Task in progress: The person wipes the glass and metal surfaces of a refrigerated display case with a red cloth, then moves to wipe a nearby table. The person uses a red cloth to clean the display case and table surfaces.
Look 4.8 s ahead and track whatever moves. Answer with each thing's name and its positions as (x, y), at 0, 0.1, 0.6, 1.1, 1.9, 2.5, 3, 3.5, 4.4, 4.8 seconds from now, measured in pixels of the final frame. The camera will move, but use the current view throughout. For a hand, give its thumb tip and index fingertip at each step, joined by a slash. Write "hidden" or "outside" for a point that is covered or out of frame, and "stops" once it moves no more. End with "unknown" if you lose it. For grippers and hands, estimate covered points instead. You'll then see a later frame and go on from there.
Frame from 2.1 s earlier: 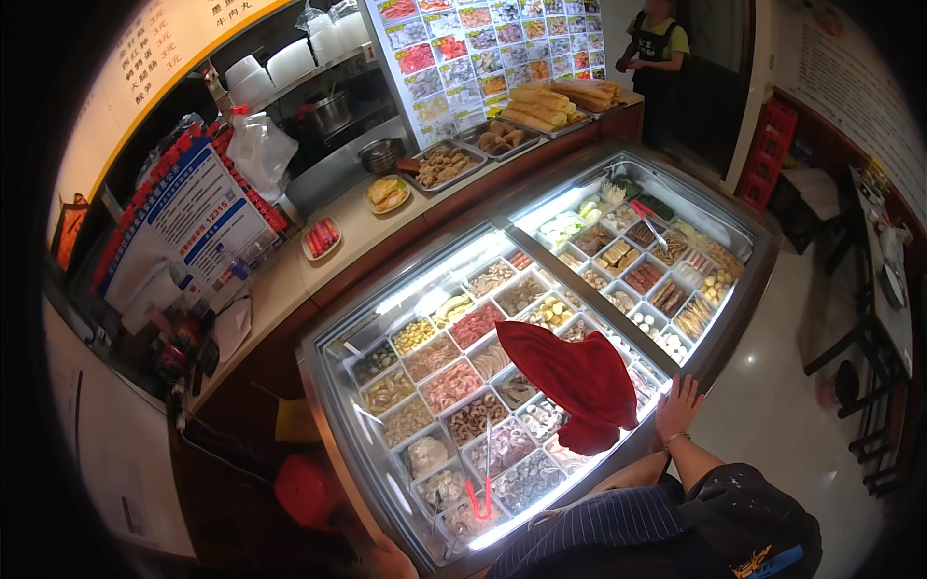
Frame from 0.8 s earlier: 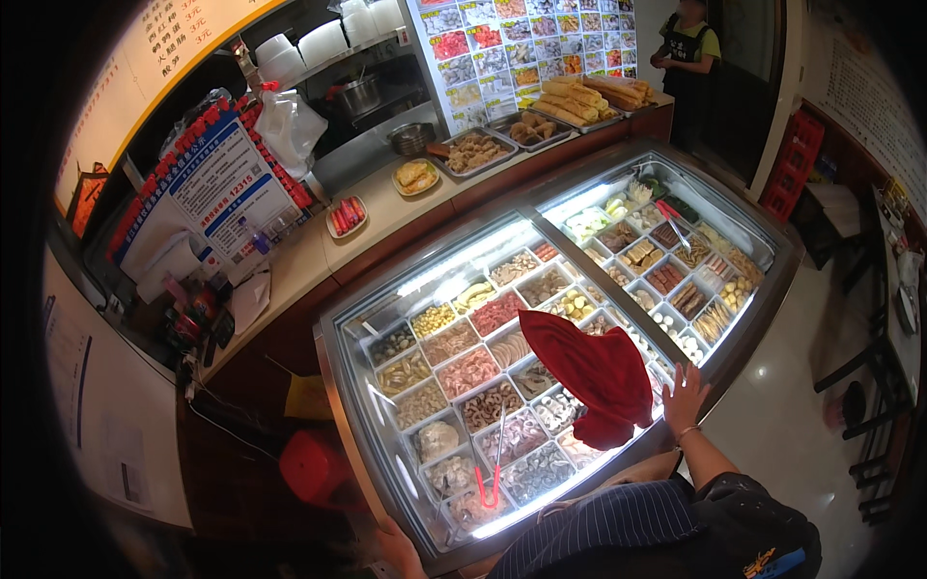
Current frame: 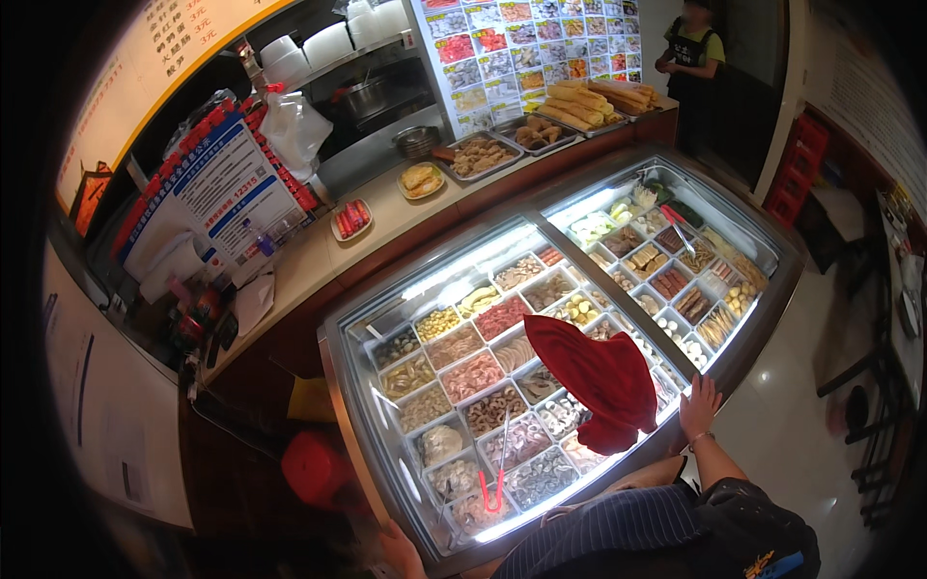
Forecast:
left hand: (391, 521)/(387, 530) (388, 524)/(384, 525) (388, 524)/(382, 525) (394, 525)/(383, 529) (392, 525)/(373, 525) (398, 521)/(372, 516) (393, 524)/(370, 519) (395, 518)/(391, 529) (394, 463)/(362, 455) (402, 464)/(368, 452)
right hand: (682, 397)/(697, 375) (679, 397)/(695, 375) (678, 396)/(695, 376) (680, 396)/(696, 376) (678, 397)/(693, 377) (710, 323)/(727, 312) (701, 368)/(717, 354) (699, 392)/(717, 377) (599, 393)/(603, 368) (600, 395)/(605, 371)

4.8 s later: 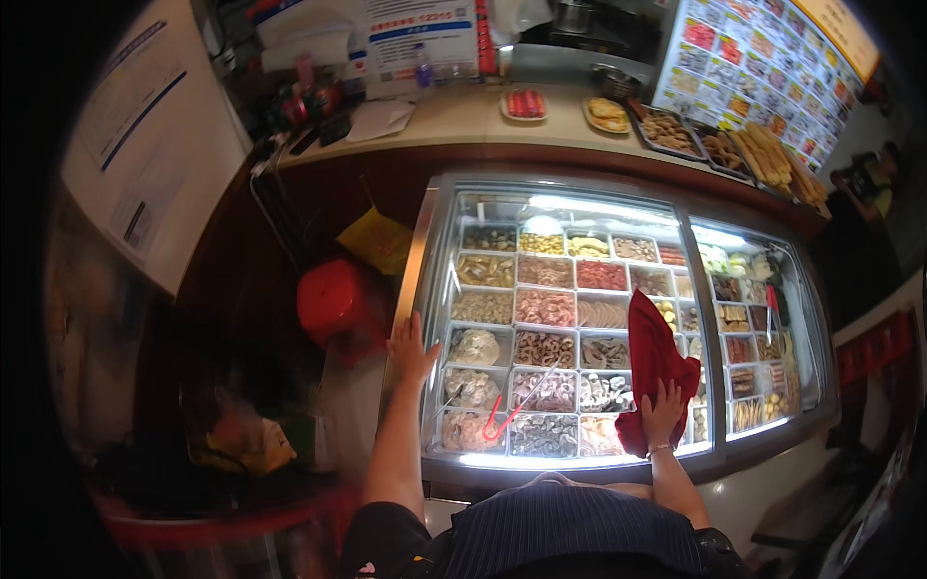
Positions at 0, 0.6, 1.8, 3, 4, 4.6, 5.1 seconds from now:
red cloth: (656, 373) (650, 409) (653, 410) (642, 235) (682, 299) (690, 386) (447, 392)
left hand: (438, 344)/(415, 314) (388, 403)/(379, 402) (397, 404)/(385, 398) (383, 436)/(363, 433) (383, 425)/(372, 425) (384, 416)/(372, 414) (374, 410)/(371, 404)
right hand: (646, 398)/(662, 381) (625, 440)/(646, 417) (630, 436)/(651, 415) (630, 237)/(643, 214) (673, 307)/(689, 292) (665, 376)/(690, 361) (414, 428)/(413, 395)

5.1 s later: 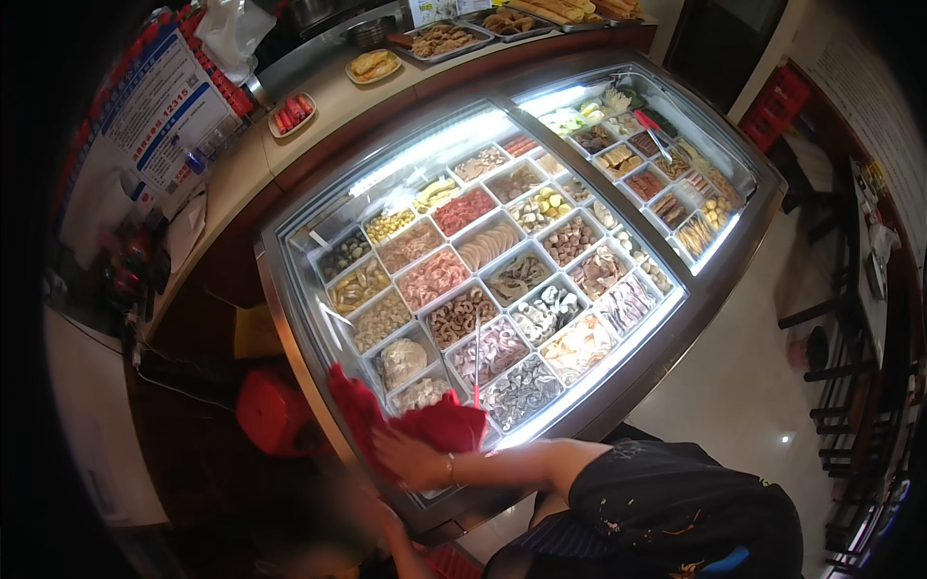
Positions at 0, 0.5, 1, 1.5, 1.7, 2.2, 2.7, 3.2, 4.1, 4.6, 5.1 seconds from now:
red cloth: (404, 428) (573, 286) (657, 329) (428, 492) (421, 496) (571, 377) (603, 351) (590, 394) (576, 411) (540, 442) (584, 398)
left hand: (365, 488)/(361, 482) (350, 489)/(351, 484) (350, 481)/(353, 479) (358, 477)/(374, 468) (361, 471)/(377, 465) (362, 472)/(371, 467) (361, 478)/(371, 470) (365, 458)/(342, 435) (343, 394)/(338, 371) (339, 353)/(341, 330) (326, 345)/(334, 330)
right hand: (405, 480)/(379, 453) (589, 312)/(587, 288) (634, 388)/(634, 351) (433, 553)/(410, 525) (419, 552)/(398, 527) (582, 390)/(594, 365) (613, 355)/(633, 337) (565, 413)/(595, 398) (542, 439)/(576, 431) (486, 474)/(524, 472) (576, 399)/(608, 391)

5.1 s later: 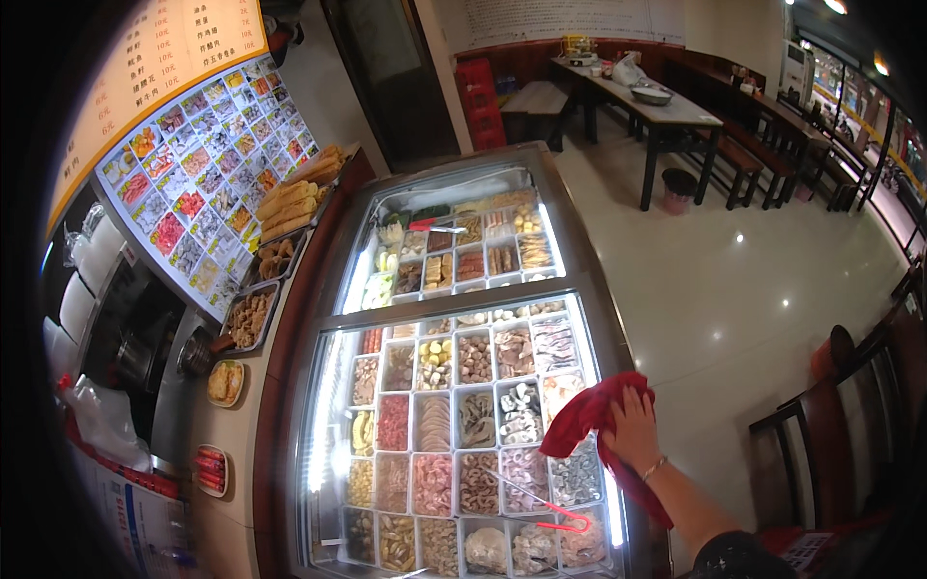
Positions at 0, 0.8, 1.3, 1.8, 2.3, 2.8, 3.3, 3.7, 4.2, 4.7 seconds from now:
red cloth: (608, 424) (621, 455) (572, 578) outside (336, 566) (603, 516) (654, 532) (532, 561) (630, 561) outside
left hand: outside outside/(432, 578) outside/(434, 570) outside outside outside outside outside stops
right hand: (605, 431)/(614, 401) (614, 501)/(623, 469) outside outside outside (636, 523)/(651, 505) (693, 548)/(693, 537) (569, 575)/(596, 551) outside/(651, 567) outside

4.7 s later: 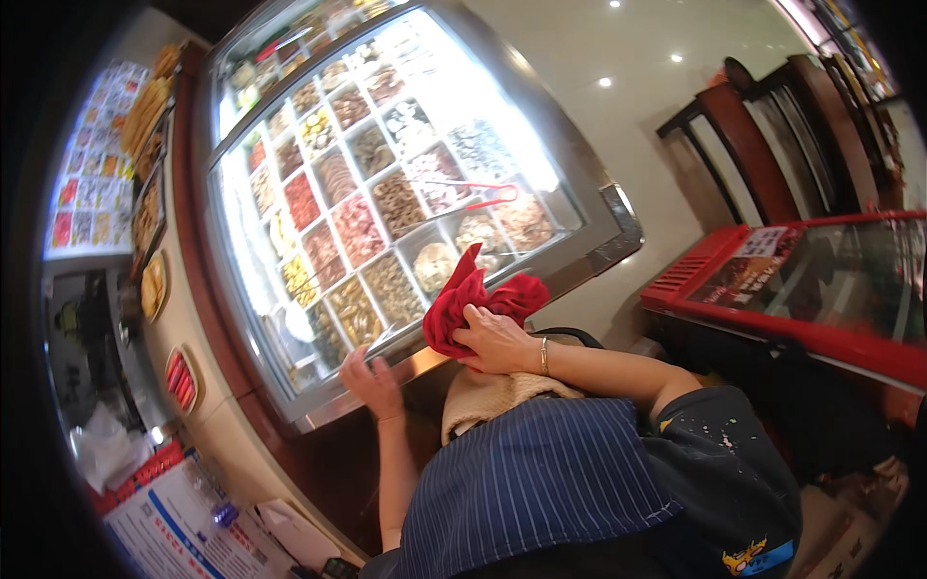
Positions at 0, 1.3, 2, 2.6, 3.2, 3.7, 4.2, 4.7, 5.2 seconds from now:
red cloth: (475, 304) (286, 369) (214, 195) (213, 220) (282, 381) (230, 230) (372, 35) (524, 111) (236, 176)
left hand: (383, 358)/(370, 349) (273, 372)/(260, 378) (201, 189)/(194, 191) (216, 238)/(207, 236) (282, 402)/(278, 399) (243, 235)/(218, 235) (381, 46)/(359, 33) (514, 141)/(516, 109) (244, 193)/(230, 186)
right hand: (467, 357)/(467, 341) (648, 213)/(674, 211) (621, 206)/(652, 196) (612, 202)/(641, 194) (628, 228)/(654, 223) (637, 244)/(666, 240) (631, 258)/(659, 254) (628, 254)/(656, 249) (629, 243)/(658, 242)

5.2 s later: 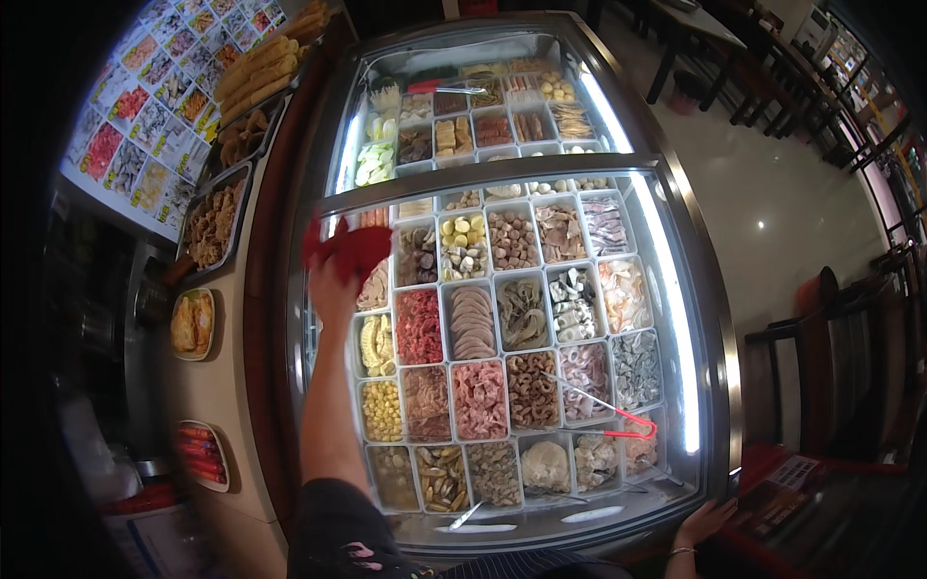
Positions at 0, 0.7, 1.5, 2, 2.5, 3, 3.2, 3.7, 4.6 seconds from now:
red cloth: (348, 252) (539, 228) (542, 294) (321, 443) (666, 372) (486, 387) (341, 428) (375, 483) (610, 536)
left hand: (352, 281)/(335, 260) (560, 239)/(550, 222) (522, 298)/(517, 287) (319, 458)/(298, 443) (686, 409)/(693, 384) (479, 389)/(468, 372) (346, 445)/(325, 429) (412, 484)/(388, 469) (589, 558)/(602, 550)
right hand: (717, 498)/(736, 498) (705, 506)/(728, 504) (719, 501)/(737, 498) (720, 499)/(738, 497) (717, 494)/(737, 493) (724, 482)/(742, 482) (727, 477)/(744, 478) (713, 483)/(733, 482) (700, 512)/(702, 499)

